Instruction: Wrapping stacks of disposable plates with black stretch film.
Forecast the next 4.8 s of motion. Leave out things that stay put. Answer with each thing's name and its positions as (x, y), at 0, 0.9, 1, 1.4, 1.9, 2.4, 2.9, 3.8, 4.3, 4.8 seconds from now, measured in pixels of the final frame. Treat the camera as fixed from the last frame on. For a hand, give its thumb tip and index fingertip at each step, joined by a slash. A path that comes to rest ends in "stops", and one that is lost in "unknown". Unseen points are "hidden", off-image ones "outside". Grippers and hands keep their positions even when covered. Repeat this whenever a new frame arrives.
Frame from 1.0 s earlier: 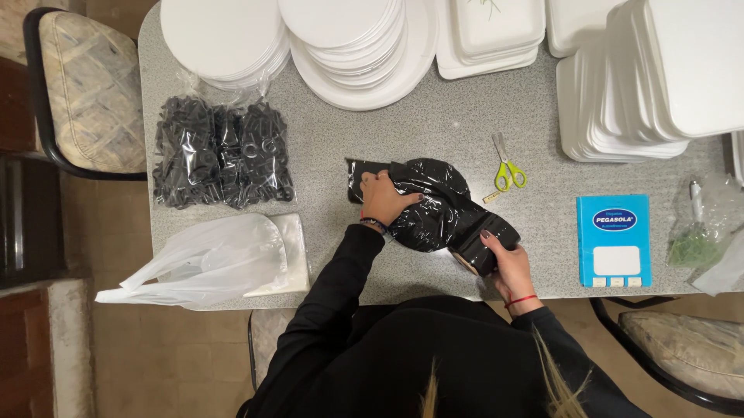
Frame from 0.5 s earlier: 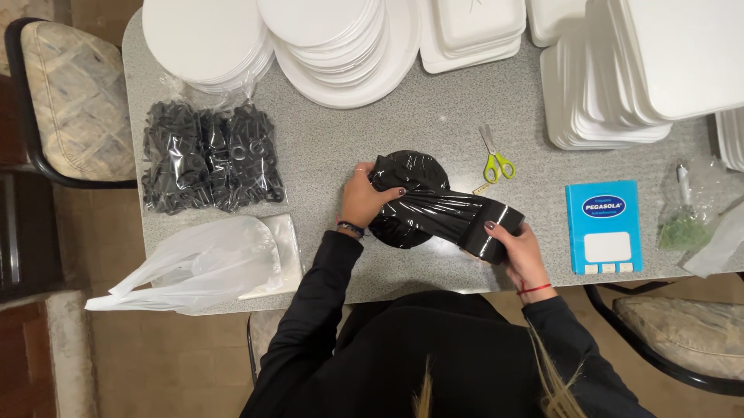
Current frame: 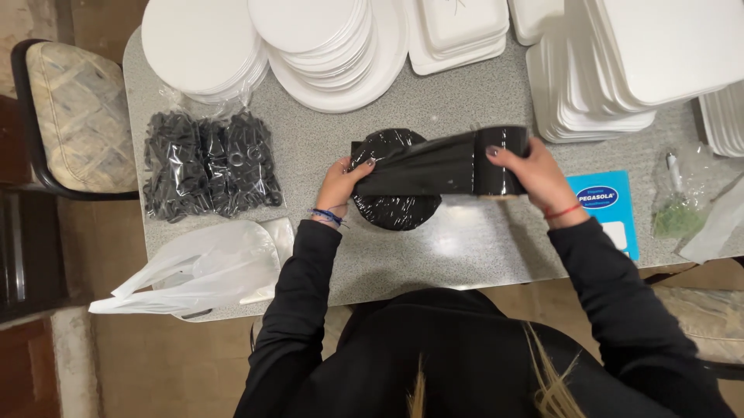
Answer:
round plate stack wrapped in black film: (395, 179) (393, 181) (393, 182) (391, 188) (406, 170) (411, 141) (410, 152) (422, 172) (399, 179) (390, 181)
roll of black stretch film: (501, 161) (502, 159) (503, 161) (495, 167) (484, 166) (477, 158) (474, 164) (454, 171) (441, 176) (430, 175)
left hand: (371, 165)/(370, 161) (363, 186)/(366, 169) (362, 187)/(367, 172) (355, 193)/(362, 175) (351, 171)/(367, 162) (346, 140)/(369, 138) (346, 159)/(378, 145) (367, 184)/(367, 161) (375, 166)/(392, 164) (385, 192)/(385, 169)
right hand: (495, 152)/(500, 145) (492, 150)/(495, 140) (492, 151)/(496, 140) (482, 159)/(491, 144) (481, 142)/(471, 149) (480, 121)/(464, 137) (472, 135)/(459, 143) (478, 146)/(460, 134) (431, 166)/(458, 131) (433, 171)/(432, 161)

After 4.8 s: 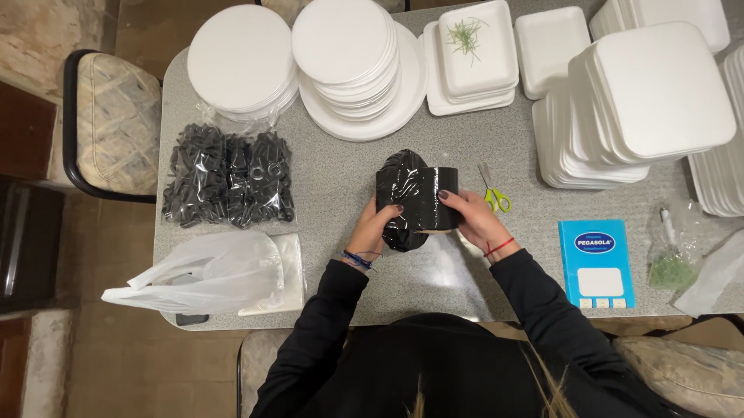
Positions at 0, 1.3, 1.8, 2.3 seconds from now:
round plate stack wrapped in black film: (402, 200) (384, 190) stops
roll of black stretch film: (439, 199) (450, 177) (456, 171) (455, 168)
left hand: (397, 209)/(398, 189) (380, 197)/(385, 189) (364, 190)/(371, 182) (360, 198)/(369, 187)
right hand: (443, 194)/(442, 187) (460, 168)/(450, 167) (452, 169)/(455, 163) (439, 178)/(468, 144)

